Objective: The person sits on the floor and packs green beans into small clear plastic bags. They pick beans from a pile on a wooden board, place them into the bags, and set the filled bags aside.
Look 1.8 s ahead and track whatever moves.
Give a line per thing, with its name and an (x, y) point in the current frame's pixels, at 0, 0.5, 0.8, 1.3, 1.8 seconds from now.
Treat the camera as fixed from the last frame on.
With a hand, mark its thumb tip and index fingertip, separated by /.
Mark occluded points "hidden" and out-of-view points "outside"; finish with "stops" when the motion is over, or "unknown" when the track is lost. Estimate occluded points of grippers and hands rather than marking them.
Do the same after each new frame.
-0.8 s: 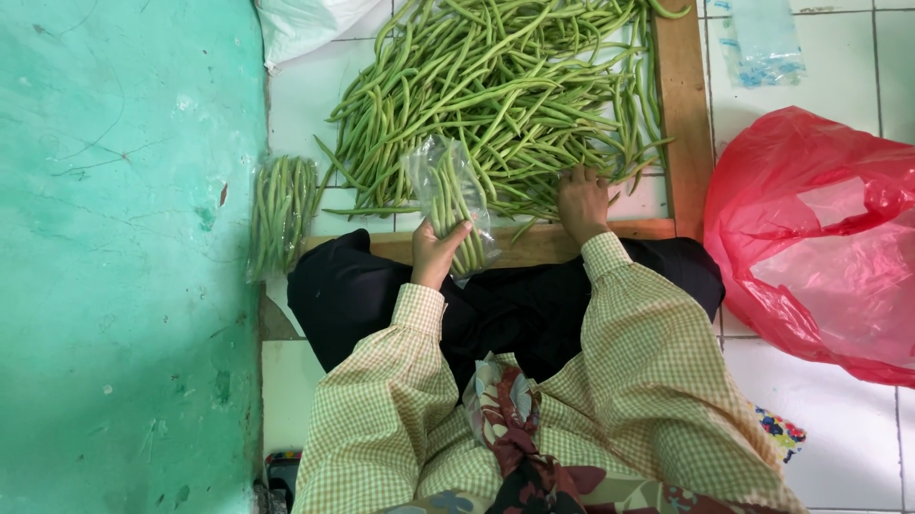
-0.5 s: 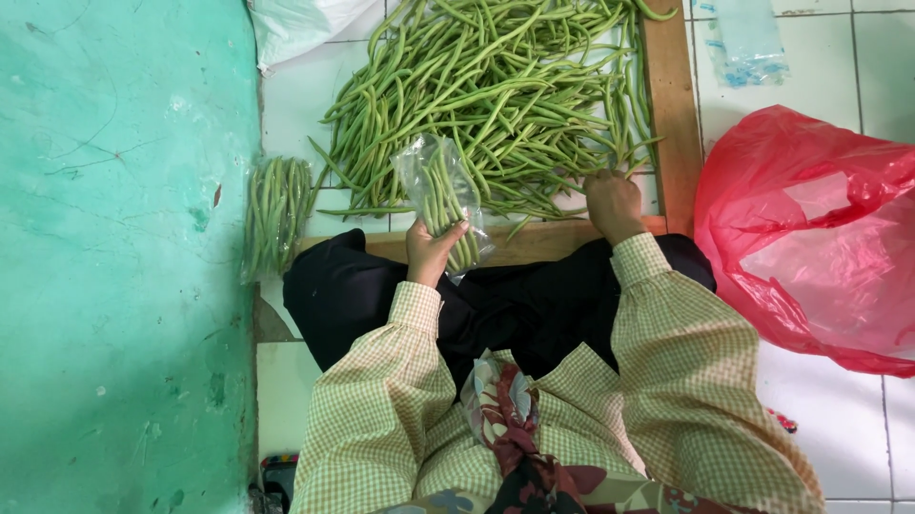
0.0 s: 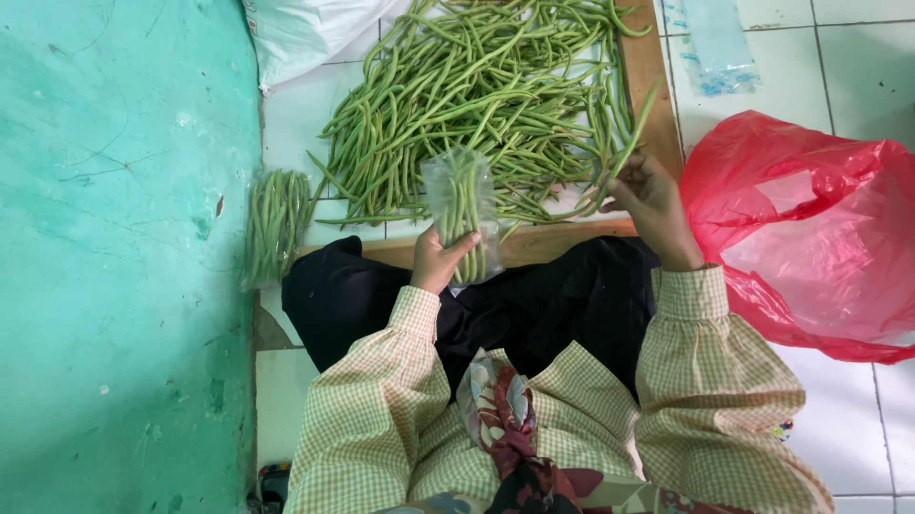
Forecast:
clear plastic bag of green beans: (462, 216) (510, 229) (511, 233) stops
long green bean: (626, 150) (642, 116) (624, 117) (602, 142) (588, 162)
left hand: (488, 236)/(474, 219) (512, 255)/(507, 237) (513, 257)/(506, 237) (513, 254)/(504, 236) (523, 261)/(515, 238)
right hand: (609, 182)/(613, 167) (605, 144)/(623, 131) (582, 151)/(608, 148) (558, 182)/(567, 164) (584, 156)/(572, 155)

